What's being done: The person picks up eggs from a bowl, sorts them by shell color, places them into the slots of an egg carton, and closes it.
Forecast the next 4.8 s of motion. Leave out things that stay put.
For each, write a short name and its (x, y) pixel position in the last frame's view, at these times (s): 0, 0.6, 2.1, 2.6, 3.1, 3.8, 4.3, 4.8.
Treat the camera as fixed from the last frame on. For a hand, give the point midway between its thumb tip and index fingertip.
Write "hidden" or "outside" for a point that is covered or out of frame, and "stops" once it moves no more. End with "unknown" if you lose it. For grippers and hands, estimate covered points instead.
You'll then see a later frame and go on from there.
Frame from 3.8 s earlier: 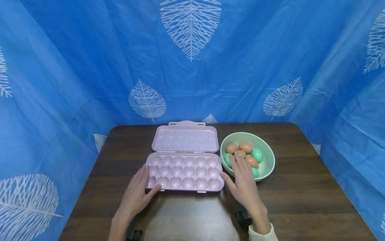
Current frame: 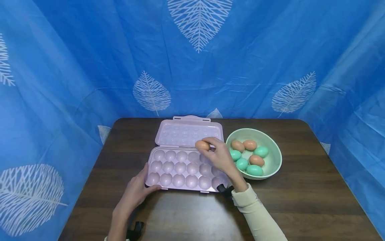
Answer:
brown egg: (203, 146) (168, 151) (159, 155) stops
right hand: (201, 146) (166, 149) (157, 153) (165, 150) (202, 142) (243, 143) (238, 144) (235, 146)

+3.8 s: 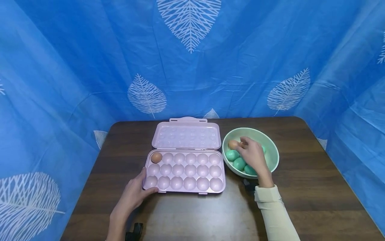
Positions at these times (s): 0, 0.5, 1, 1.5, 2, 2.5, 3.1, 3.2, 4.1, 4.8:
brown egg: (234, 145) (233, 145) (231, 147) (231, 144) (233, 142) (210, 139) (177, 148) (176, 149) (165, 157) (166, 158)
right hand: (239, 142) (235, 143) (232, 145) (233, 143) (233, 142) (211, 139) (178, 149) (175, 149) (164, 158) (165, 157)

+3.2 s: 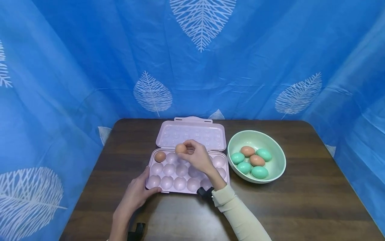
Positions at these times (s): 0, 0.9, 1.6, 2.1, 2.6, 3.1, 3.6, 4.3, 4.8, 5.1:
brown egg: (181, 150) (170, 157) stops
right hand: (180, 150) (169, 158) (169, 157) (171, 157) (173, 153) (180, 147) (198, 145) (227, 145) (249, 142) (254, 143)

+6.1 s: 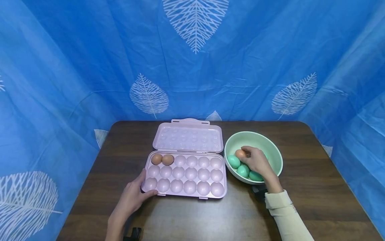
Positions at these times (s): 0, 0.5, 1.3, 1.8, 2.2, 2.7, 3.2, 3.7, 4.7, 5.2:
brown egg: (241, 154) (240, 154) (242, 148) (227, 144) (206, 141) (183, 147) (178, 154) (177, 159) stops
right hand: (243, 152) (242, 153) (243, 148) (229, 144) (207, 143) (183, 148) (178, 155) (177, 158) (187, 152) (204, 151)

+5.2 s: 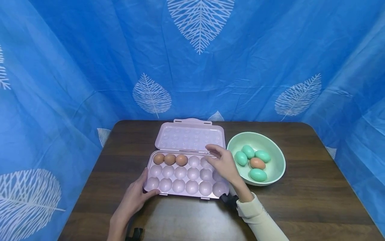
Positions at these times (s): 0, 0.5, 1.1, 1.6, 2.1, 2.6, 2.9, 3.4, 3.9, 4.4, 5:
brown egg: (257, 163) (257, 163) (257, 163) (256, 162) (256, 162) (254, 162) (254, 161) (255, 158) (256, 156) (216, 155) (193, 159)
right hand: (207, 152) (236, 149) (258, 149) (256, 155) (256, 160) (255, 160) (255, 157) (257, 153) (260, 150) (218, 150) (194, 156)

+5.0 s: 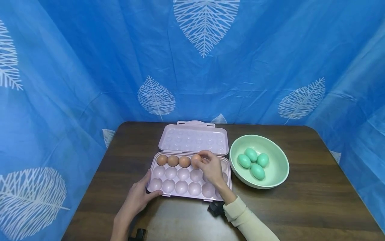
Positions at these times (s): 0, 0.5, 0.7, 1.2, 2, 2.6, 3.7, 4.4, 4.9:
right hand: (197, 158) (196, 159) (196, 160) (198, 159) (234, 148) (242, 153) (242, 161) (240, 158) (242, 154)

